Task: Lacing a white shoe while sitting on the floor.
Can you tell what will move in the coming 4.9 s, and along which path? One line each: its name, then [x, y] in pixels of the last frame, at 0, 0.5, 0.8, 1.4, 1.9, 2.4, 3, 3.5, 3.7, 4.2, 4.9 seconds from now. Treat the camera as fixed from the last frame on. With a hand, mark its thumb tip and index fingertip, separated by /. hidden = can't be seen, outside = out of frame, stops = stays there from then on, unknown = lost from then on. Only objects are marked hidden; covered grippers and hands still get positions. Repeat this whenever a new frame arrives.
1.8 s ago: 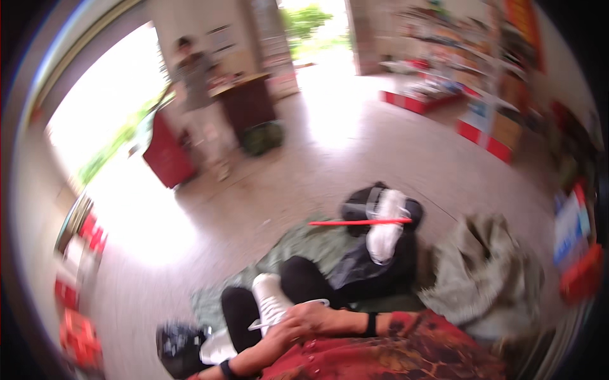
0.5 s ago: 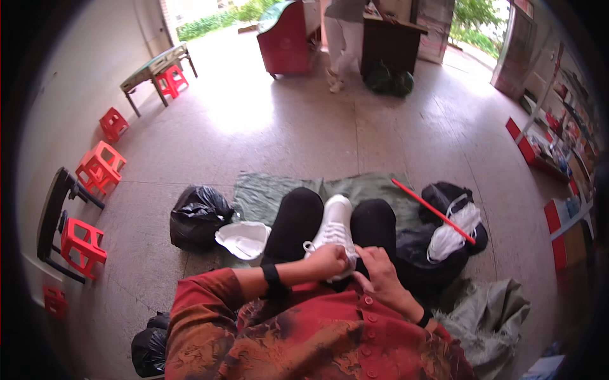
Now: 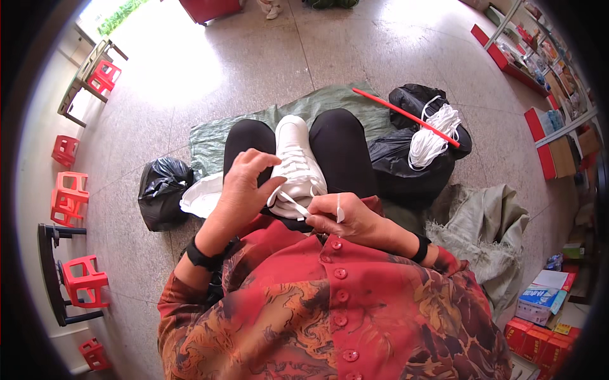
white shoelace, threaded: [293, 201] [301, 204] [319, 201] [322, 189] [316, 169] [308, 140] [261, 175] [300, 152] [308, 162] [295, 171] [282, 164]
left hand: [281, 177]/[279, 164] [284, 186]/[278, 184] [285, 184]/[281, 182] [314, 168]/[314, 165] [326, 172]/[327, 165] [282, 150]/[285, 174] [233, 107]/[248, 123] [293, 188]/[296, 176] [293, 199]/[292, 192] [295, 187]/[302, 181] [261, 151]/[260, 146]
right hand: [308, 224]/[312, 220] [315, 215]/[321, 223] [354, 204]/[362, 219] [338, 210]/[343, 211] [279, 233]/[295, 232] [331, 116]/[317, 135] [265, 188]/[276, 199] [314, 116]/[305, 136] [321, 147]/[317, 162] [296, 194]/[295, 197] [304, 176]/[300, 184]

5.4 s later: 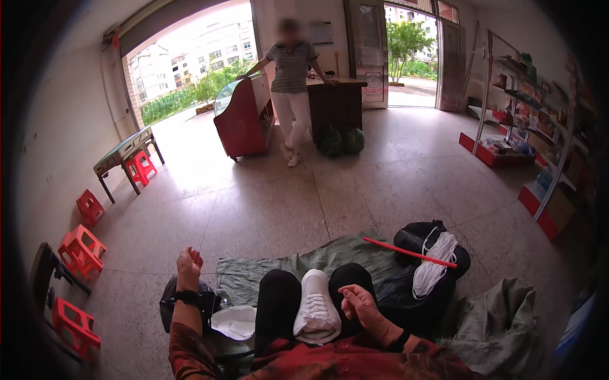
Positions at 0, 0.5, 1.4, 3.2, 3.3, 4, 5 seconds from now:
left hand: [190, 246]/[191, 249] [285, 307]/[258, 288] [282, 306]/[257, 287] [230, 324]/[234, 331] [232, 326]/[236, 331] [239, 332]/[242, 335] [238, 330]/[239, 338]
right hand: [345, 293]/[340, 293] [351, 296]/[353, 296] stops

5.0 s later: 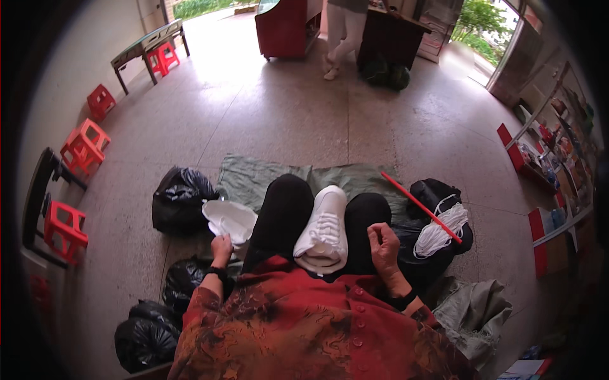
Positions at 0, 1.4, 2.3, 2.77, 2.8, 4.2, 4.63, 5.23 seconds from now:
unlaced white shoe upper: [230, 220] [294, 221] [320, 224] [323, 227] stops
left hand: [229, 235]/[228, 243] [256, 227]/[255, 224] [315, 250]/[299, 227] [319, 248]/[301, 224] [320, 248]/[302, 224] [209, 148]/[232, 154] [252, 189]/[259, 189] [255, 198]/[259, 192]
right hand: [372, 230]/[372, 232] [284, 264]/[273, 256] [326, 240]/[341, 220] [325, 244]/[343, 222] [325, 245]/[343, 223] [390, 188]/[369, 190] [387, 209]/[363, 209] [380, 215]/[363, 212]

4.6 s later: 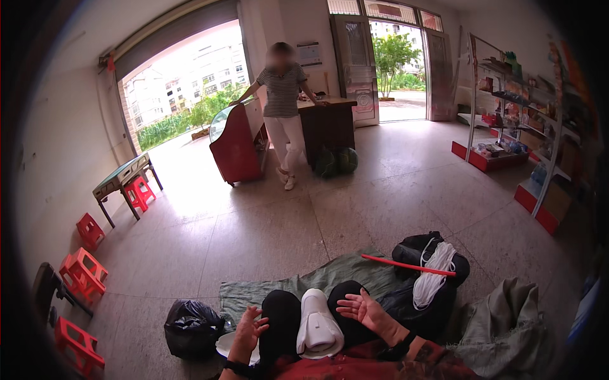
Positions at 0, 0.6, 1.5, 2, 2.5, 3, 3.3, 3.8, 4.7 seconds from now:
long flat white shoelace: hidden hidden hidden hidden hidden hidden hidden [419, 305] [407, 316]
left hand: [248, 309]/[255, 308] [253, 315]/[255, 310] [244, 304]/[252, 301] [209, 297]/[228, 301] [248, 322]/[252, 321] [310, 348]/[299, 329] [309, 348]/[301, 327] [282, 336]/[283, 332] [302, 336]/[301, 341]
right hand: [363, 288]/[345, 296] [359, 295]/[345, 299] [350, 290]/[342, 290] [367, 282]/[357, 287] [351, 305]/[344, 303] [322, 331]/[331, 314] [322, 333]/[329, 318] [408, 318]/[412, 313] [378, 347]/[377, 347]

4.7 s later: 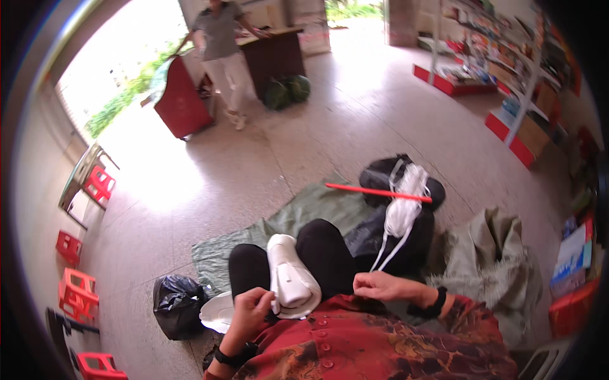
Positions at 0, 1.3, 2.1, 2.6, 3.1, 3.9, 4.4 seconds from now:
long flat white shoelace: [384, 255] [279, 260] [281, 261] [281, 259] [279, 258] [281, 257] [286, 255]
left hand: [272, 296]/[274, 301] [181, 267]/[187, 269] [262, 290]/[256, 285] [264, 294]/[250, 274] stops
right hand: [358, 294]/[358, 293] [397, 208]/[399, 194] [323, 282]/[321, 278] [319, 278]/[318, 275] stops

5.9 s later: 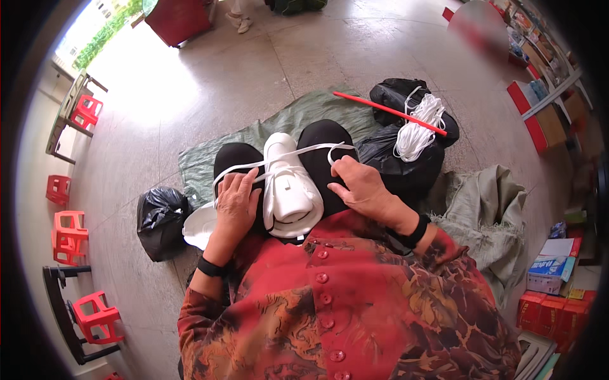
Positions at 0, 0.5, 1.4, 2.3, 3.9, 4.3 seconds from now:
left hand: [257, 191]/[257, 172] [272, 183]/[269, 178] [260, 182]/[259, 184] [261, 175]/[260, 173] [279, 183]/[271, 182] [280, 178]/[277, 179]
right hand: [333, 187]/[338, 175] [331, 156]/[339, 153] [306, 165]/[308, 165] [303, 162]/[304, 163] [283, 175]/[286, 169] [281, 177]/[285, 171]

